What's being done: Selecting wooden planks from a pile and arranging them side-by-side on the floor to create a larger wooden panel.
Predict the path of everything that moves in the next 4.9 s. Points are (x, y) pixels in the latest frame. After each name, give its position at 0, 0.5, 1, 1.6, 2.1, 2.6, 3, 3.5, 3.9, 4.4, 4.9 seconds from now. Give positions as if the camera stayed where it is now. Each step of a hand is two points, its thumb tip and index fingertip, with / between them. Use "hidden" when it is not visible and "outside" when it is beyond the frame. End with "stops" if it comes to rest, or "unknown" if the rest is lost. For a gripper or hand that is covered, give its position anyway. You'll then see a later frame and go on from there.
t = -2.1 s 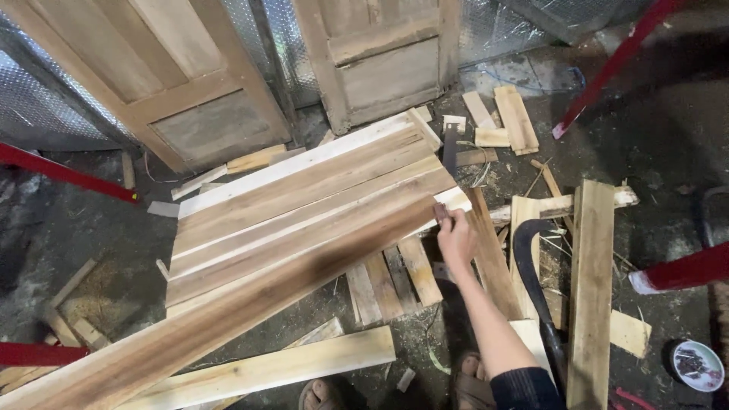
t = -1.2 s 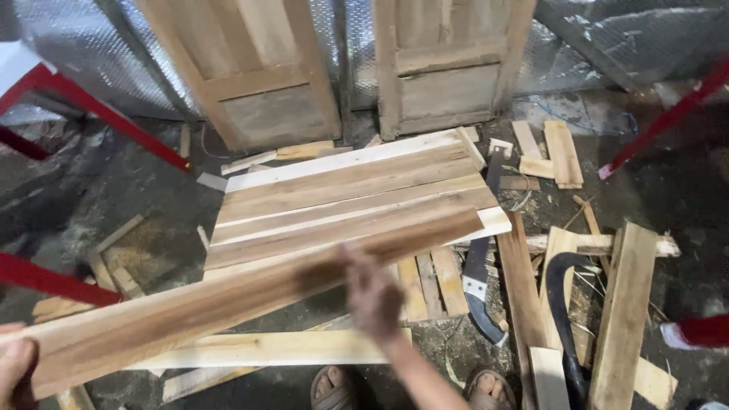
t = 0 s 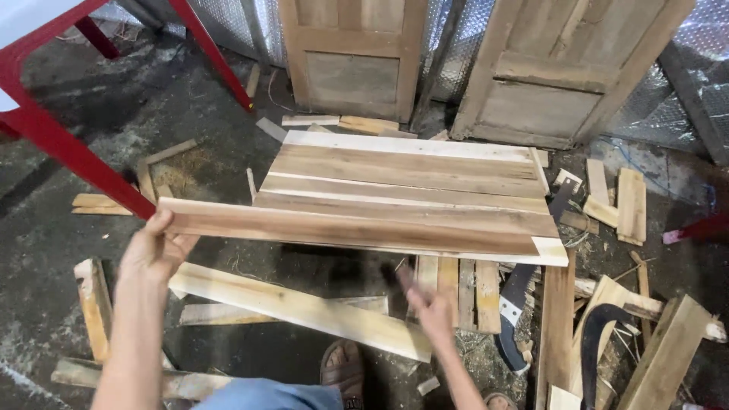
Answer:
reddish-brown wooden plank: (359, 232) (383, 236) (386, 228) stops
pale yellow wooden plank: (298, 310) (278, 302) (311, 304) (378, 282) (355, 265) (386, 270) (382, 256) (358, 249) (366, 253) (377, 251) (371, 253)
small dark reddish block: (406, 278) (374, 341) (399, 303) (492, 282) (467, 267) (563, 287) (559, 266) (566, 270) (569, 272) (548, 266) (558, 266)
left hand: (172, 211)/(167, 206) (231, 228)/(225, 231) (232, 298)/(233, 306) (294, 266)/(297, 265) (297, 260)/(297, 265) (311, 267)/(313, 273) (307, 252)/(311, 253) (298, 246)/(297, 250) (297, 252)/(297, 255) (204, 236)/(191, 232) (220, 226)/(218, 226)
right hand: (409, 292)/(414, 284) (381, 345)/(378, 332) (399, 313)/(399, 309) (493, 288)/(494, 283) (470, 274)/(475, 271) (552, 291)/(558, 295) (549, 275)/(556, 277) (566, 269)/(561, 268) (557, 269)/(563, 268) (539, 274)/(551, 277) (548, 271)/(555, 275)

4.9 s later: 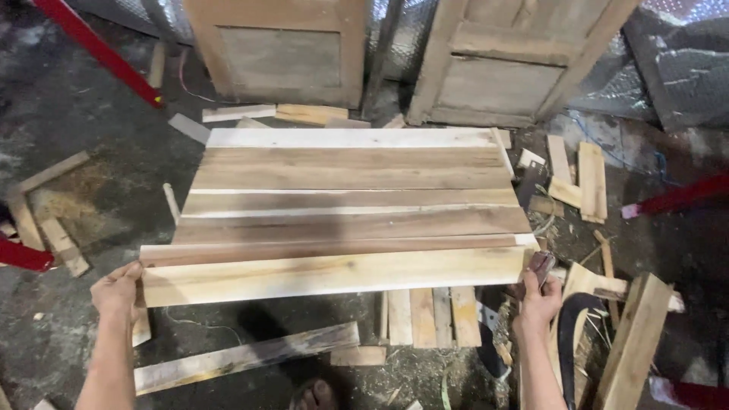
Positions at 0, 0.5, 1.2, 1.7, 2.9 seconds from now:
pale yellow wooden plank: (336, 276) (347, 271) (344, 275) (370, 271) (322, 271)
small dark reddish block: (539, 268) (566, 270) (566, 274) (563, 276) (619, 282)
left hand: (140, 266)/(138, 267) (159, 259)/(154, 275) (152, 270)/(131, 288) (159, 277)/(155, 272) (158, 285)/(163, 256)
right hand: (528, 273)/(536, 277) (552, 275)/(560, 285) (555, 279)/(561, 281) (552, 281)/(558, 285) (598, 280)/(606, 282)

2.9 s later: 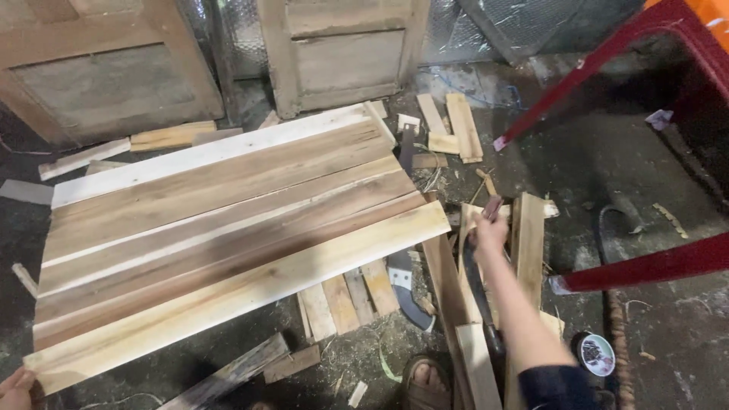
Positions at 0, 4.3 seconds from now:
reddish-brown wooden plank: (239, 261) (255, 266)
pale yellow wooden plank: (245, 292) (254, 312)
right hand: (476, 213)/(483, 213) (436, 232)/(433, 226)

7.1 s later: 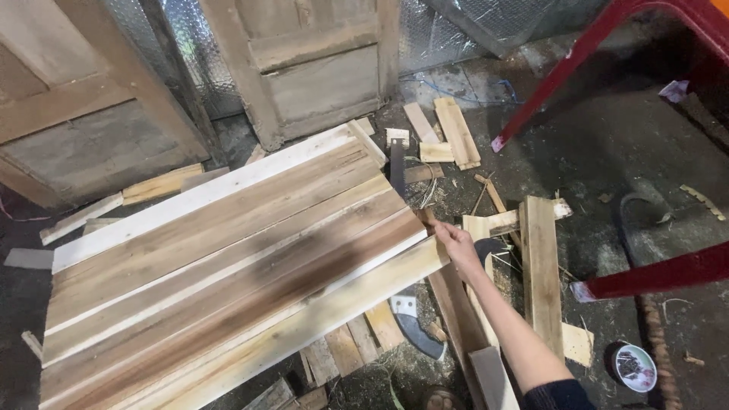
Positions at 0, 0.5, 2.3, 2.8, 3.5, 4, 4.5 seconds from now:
reddish-brown wooden plank: (251, 313) (239, 320) (245, 315) (247, 316) (239, 319) outside outside
right hand: (437, 225)/(430, 221) (410, 210)/(411, 203) (426, 230)/(427, 225) (429, 222)/(424, 222) (419, 223)/(428, 223) (354, 390)/(354, 385) (374, 370)/(370, 357)

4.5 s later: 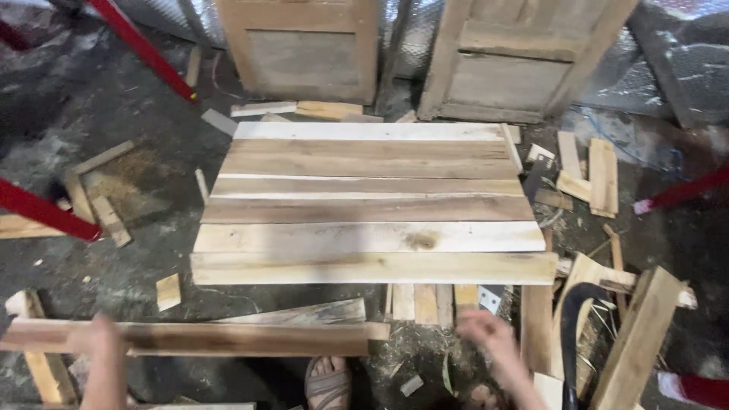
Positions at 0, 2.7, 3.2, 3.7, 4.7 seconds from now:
reddish-brown wooden plank: (194, 338) (325, 337) stops
pale yellow wooden plank: (374, 269) hidden hidden (377, 280) (385, 278)
hand saw with curved dark handle: (493, 292) (493, 292) (493, 292) (495, 296) (586, 337)
right hand: (459, 329)/(456, 319) (608, 348)/(605, 339) outside/(550, 407) (488, 350)/(499, 320) outside

